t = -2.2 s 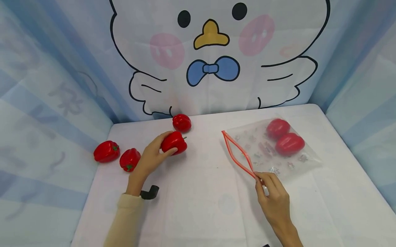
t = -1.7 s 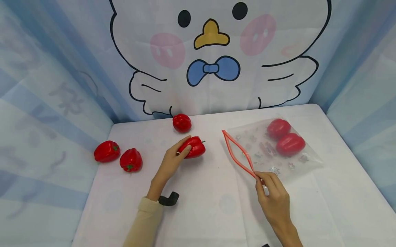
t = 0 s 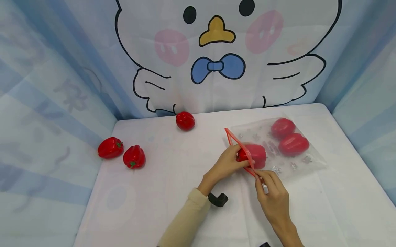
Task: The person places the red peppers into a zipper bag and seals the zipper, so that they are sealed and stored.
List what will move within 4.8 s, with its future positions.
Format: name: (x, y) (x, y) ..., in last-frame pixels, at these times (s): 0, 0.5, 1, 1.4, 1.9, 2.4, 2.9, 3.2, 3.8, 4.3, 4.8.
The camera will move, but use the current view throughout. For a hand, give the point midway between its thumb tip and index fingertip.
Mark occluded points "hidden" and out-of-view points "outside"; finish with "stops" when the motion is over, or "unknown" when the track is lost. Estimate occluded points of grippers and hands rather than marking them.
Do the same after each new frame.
red bell pepper: (252, 156) (261, 158) (273, 164) (280, 165) (286, 163) (292, 162) stops
left hand: (251, 153) (255, 161) (262, 167) (269, 162) (277, 160) (283, 160) (282, 160) (276, 160) (253, 163) (247, 156) (226, 139)

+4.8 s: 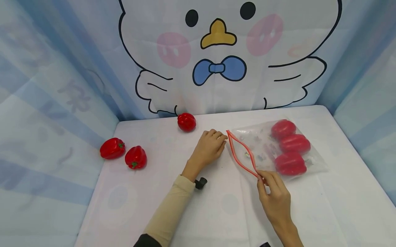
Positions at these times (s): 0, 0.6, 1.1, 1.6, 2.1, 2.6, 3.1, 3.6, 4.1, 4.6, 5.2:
red bell pepper: (186, 122) (186, 122) (187, 122) (188, 123) (192, 127) (199, 133) (208, 141) (221, 147) (233, 153) (242, 153) (252, 151)
left hand: (227, 140) (203, 121) (194, 121) (194, 123) (196, 125) (201, 129) (209, 136) (223, 143) (236, 149) (243, 150) (252, 151)

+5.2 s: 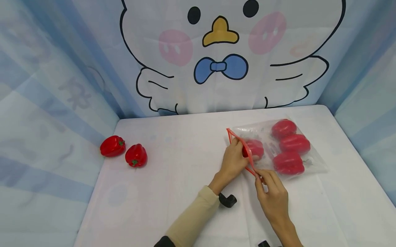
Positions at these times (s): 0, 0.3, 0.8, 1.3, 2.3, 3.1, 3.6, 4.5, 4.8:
red bell pepper: (252, 150) (258, 149) (265, 148) (270, 145) (271, 147) (266, 156) (265, 164) (266, 169) (266, 169)
left hand: (253, 150) (260, 147) (266, 145) (267, 143) (265, 146) (266, 153) (260, 165) (255, 167) (240, 165)

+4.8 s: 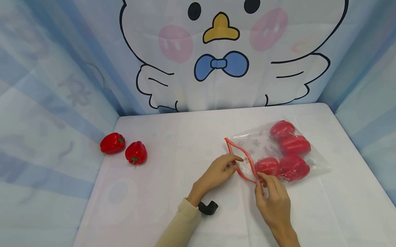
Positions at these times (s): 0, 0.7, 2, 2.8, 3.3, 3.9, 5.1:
red bell pepper: (136, 153) (136, 153) (145, 151) (173, 156) (193, 158) (220, 161) (245, 151)
left hand: (240, 163) (171, 156) (150, 151) (176, 155) (195, 157) (221, 160) (246, 153)
right hand: (259, 177) (255, 173) (251, 173) stops

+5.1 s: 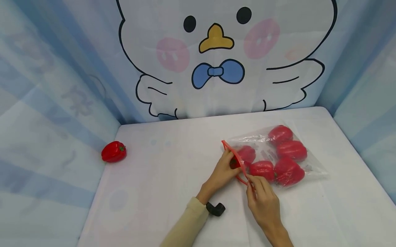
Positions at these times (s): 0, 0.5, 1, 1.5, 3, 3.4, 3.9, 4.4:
red bell pepper: (243, 157) (252, 153) (256, 151) (260, 148) stops
left hand: (245, 158) (253, 154) (254, 149) (258, 147) (254, 145) (247, 156) (230, 163) (187, 147)

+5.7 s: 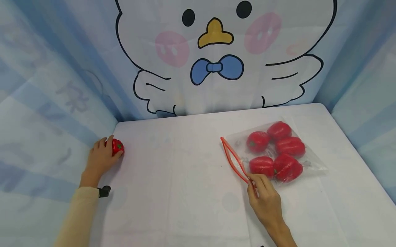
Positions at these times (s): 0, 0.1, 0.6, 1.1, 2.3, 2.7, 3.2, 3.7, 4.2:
red bell pepper: (112, 149) (112, 148) (115, 149) (128, 148) (177, 152) (195, 155) (213, 159) (227, 159) (234, 160)
left hand: (119, 144) (119, 145) (120, 147) (133, 146) (180, 151) (199, 152) (217, 154) (228, 153) (232, 153)

